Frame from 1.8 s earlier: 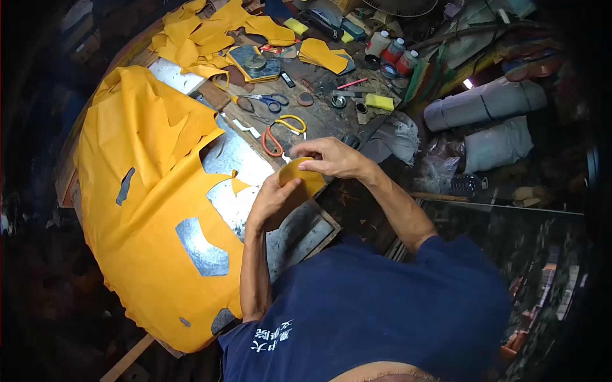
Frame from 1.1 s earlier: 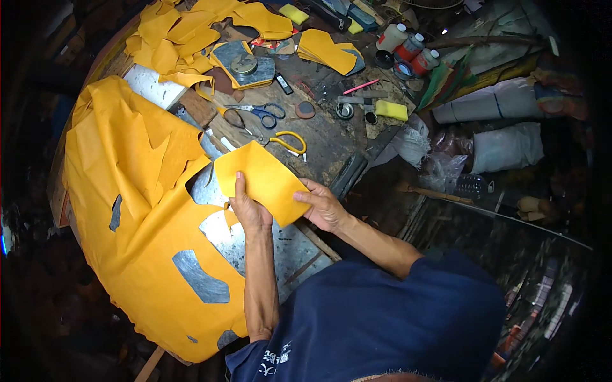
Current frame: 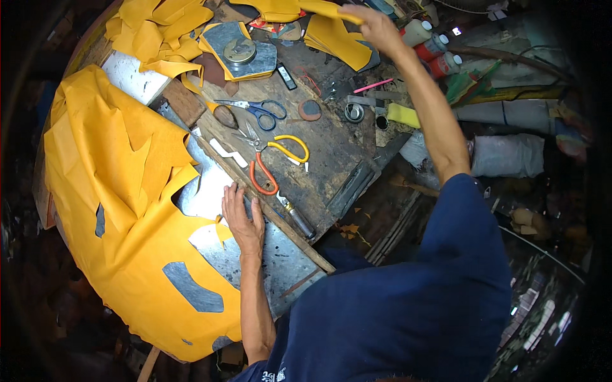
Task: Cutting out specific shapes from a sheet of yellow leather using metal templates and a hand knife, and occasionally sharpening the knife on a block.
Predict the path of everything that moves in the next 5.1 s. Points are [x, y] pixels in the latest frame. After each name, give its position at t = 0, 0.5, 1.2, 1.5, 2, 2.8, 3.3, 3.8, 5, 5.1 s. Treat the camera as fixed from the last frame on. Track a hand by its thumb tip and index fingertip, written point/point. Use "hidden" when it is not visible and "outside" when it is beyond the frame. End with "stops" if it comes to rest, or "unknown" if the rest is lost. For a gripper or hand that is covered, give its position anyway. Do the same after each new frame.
small cut yellow leather piece: [321, 9] [333, 38] [327, 63] stops
large yellow leather sheet: [126, 222] [126, 222] [126, 222] [126, 222] [158, 244] [166, 236] [160, 280] [157, 258] [167, 279] [167, 279]
curved metal template: [191, 289] [191, 289] [191, 289] [191, 289] [191, 289] [191, 289] [191, 289] [196, 254] [265, 248] [267, 248]
left hand: [253, 201]/[243, 188] [253, 202]/[242, 191] [252, 192]/[240, 179] [167, 268]/[155, 260] [193, 306]/[173, 303] [237, 293]/[207, 285] [307, 309]/[292, 289] [220, 262]/[193, 246] [267, 266]/[243, 251] [257, 265]/[232, 251]
right hand: [364, 21]/[343, 9] [366, 58]/[347, 44] [305, 196]/[283, 188] [275, 278]/[258, 276] [232, 257]/[230, 237] [186, 129]/[186, 120] [292, 278]/[275, 274] [292, 271]/[283, 266] [288, 218]/[290, 199] [285, 230]/[286, 211]

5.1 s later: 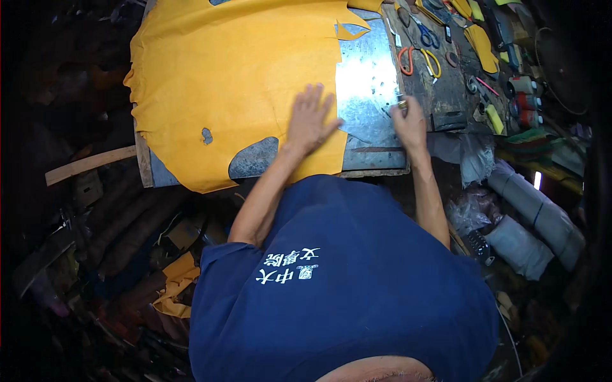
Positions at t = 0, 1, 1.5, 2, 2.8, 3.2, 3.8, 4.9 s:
large yellow leather sheet: [239, 72] [239, 72] [239, 72] [243, 71] [235, 74] [229, 82] [239, 75] [226, 84]
curved metal template: [362, 111] [359, 147] [373, 152] [399, 149] [390, 95] [390, 91] [388, 91] [397, 87]
dark-handled hand knife: [403, 107] [357, 195] [390, 196] [409, 203] [401, 147] [405, 145] [405, 143] [416, 138]
left hand: [340, 120]/[330, 92] [330, 185]/[335, 153] [332, 185]/[341, 158] [323, 90]/[321, 66] [324, 149]/[323, 139] [244, 156]/[257, 147] [181, 160]/[171, 158] [218, 197]/[221, 189]
right hand: [391, 107]/[400, 97] [347, 195]/[362, 168] [375, 185]/[392, 179] [407, 185]/[409, 183] [400, 128]/[404, 124] [401, 123]/[408, 121] [403, 120]/[409, 118] [412, 116]/[415, 114]

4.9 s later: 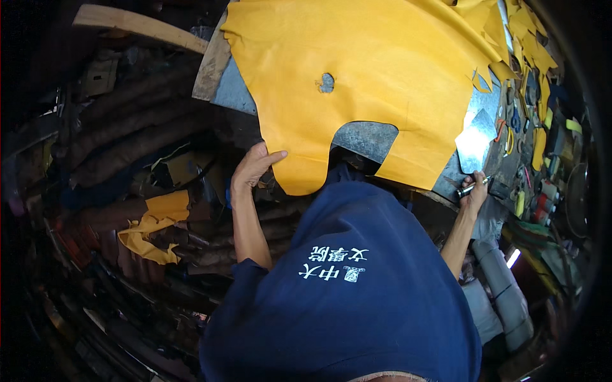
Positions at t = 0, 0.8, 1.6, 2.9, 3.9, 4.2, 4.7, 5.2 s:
large yellow leather sheet: [363, 48] [379, 38] [435, 28] [428, 58] [428, 38] [422, 46] [415, 46] [419, 50]
curved metal template: [475, 141] [448, 57] [495, 3] [532, 139] [475, 90] [467, 101] [446, 102] [445, 85]
dark-handled hand knife: [471, 188] [475, 101] [516, 5] [510, 184] [473, 151] [468, 159] [454, 160] [461, 145]
left hand: [285, 153]/[288, 144] [274, 152]/[277, 144] [369, 110]/[368, 113] [386, 80]/[380, 51] [373, 172]/[384, 159] [389, 209]/[397, 196] [351, 75]/[346, 48] [363, 144]/[367, 117]
right hand: [476, 171]/[478, 170] [466, 86]/[466, 83] [507, 4]/[508, 7] [522, 170]/[526, 172] [481, 132]/[486, 131] [474, 140]/[476, 137] [456, 140]/[458, 135] [461, 124]/[464, 118]

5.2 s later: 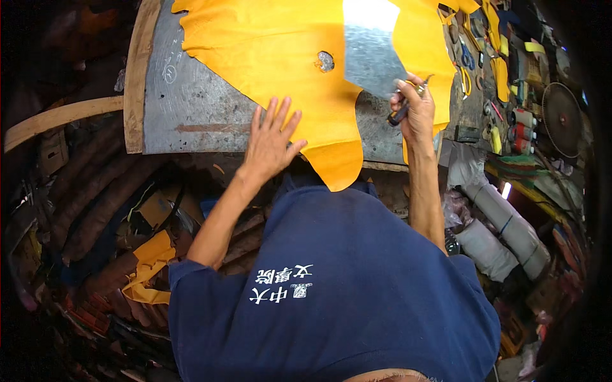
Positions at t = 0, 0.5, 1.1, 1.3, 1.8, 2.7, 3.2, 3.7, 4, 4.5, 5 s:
curved metal template: [370, 46] [290, 81] [296, 82] [300, 81] [301, 80] [295, 80] [296, 79] [295, 79] [294, 81] [291, 84] [288, 75]
dark-handled hand knife: [406, 105] [340, 122] [339, 130] [337, 129] [331, 126] [321, 144] [313, 146] [314, 141] [318, 139] [312, 148] [289, 70]
left hand: [300, 139]/[295, 110] [283, 135]/[280, 122] [278, 119]/[275, 108] [276, 114]/[271, 94] [270, 84]/[275, 50] [277, 89]/[286, 51] [273, 89]/[280, 54] [273, 86]/[281, 51] [276, 87]/[284, 51] [283, 88]/[288, 74] [338, 63]/[332, 66]
right hand: [399, 83]/[403, 75] [324, 106]/[326, 106] [325, 114]/[326, 117] [323, 116]/[324, 119] [319, 116]/[320, 118] [312, 143]/[325, 126] [306, 145]/[319, 124] [307, 143]/[320, 122] [310, 141]/[322, 121] [303, 150]/[318, 132] [282, 71]/[291, 57]

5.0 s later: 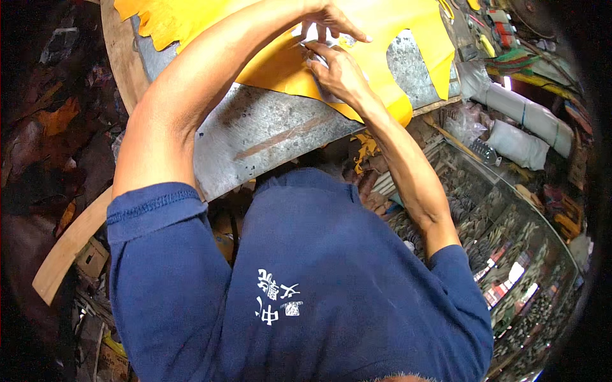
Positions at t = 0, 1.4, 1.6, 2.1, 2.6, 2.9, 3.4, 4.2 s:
dark-handled hand knife: [316, 57] [308, 45] [308, 47] [318, 60] [331, 92] [334, 104] [338, 116] [387, 130]
left hand: [358, 36]/[344, 40] [348, 54]/[336, 50] [344, 54]/[333, 49] [331, 58]/[324, 50] [310, 72]/[312, 67] [310, 81]/[313, 77] [312, 89]/[319, 86] [309, 81]/[314, 80]
right hand: [311, 60]/[309, 45] [305, 45]/[302, 37] [306, 45]/[302, 37] [312, 59]/[313, 52] [326, 91]/[326, 80] [333, 106]/[331, 95] [334, 116]/[333, 105] [387, 117]/[385, 106]

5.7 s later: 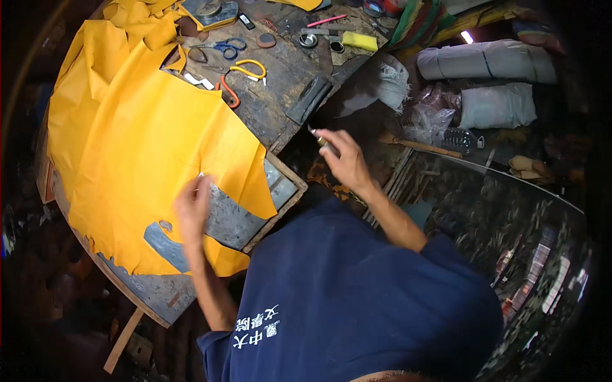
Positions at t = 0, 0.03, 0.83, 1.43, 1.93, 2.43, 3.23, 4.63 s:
dark-handled hand knife: [327, 145] [323, 150] [336, 106] [330, 102] [337, 94] [338, 95] [332, 102] [322, 116]
left hand: [196, 187]/[189, 187] [222, 177]/[220, 177] [309, 124]/[289, 111] [300, 127]/[281, 110] [305, 125]/[289, 104] [307, 120]/[291, 101] [300, 125]/[286, 107] [301, 124]/[285, 107]
right hand: [326, 147]/[322, 131] [320, 153]/[317, 135] [341, 114]/[330, 94] [340, 111]/[324, 101] [337, 106]/[322, 95] [341, 103]/[326, 91] [334, 112]/[321, 102] [333, 118]/[319, 109]

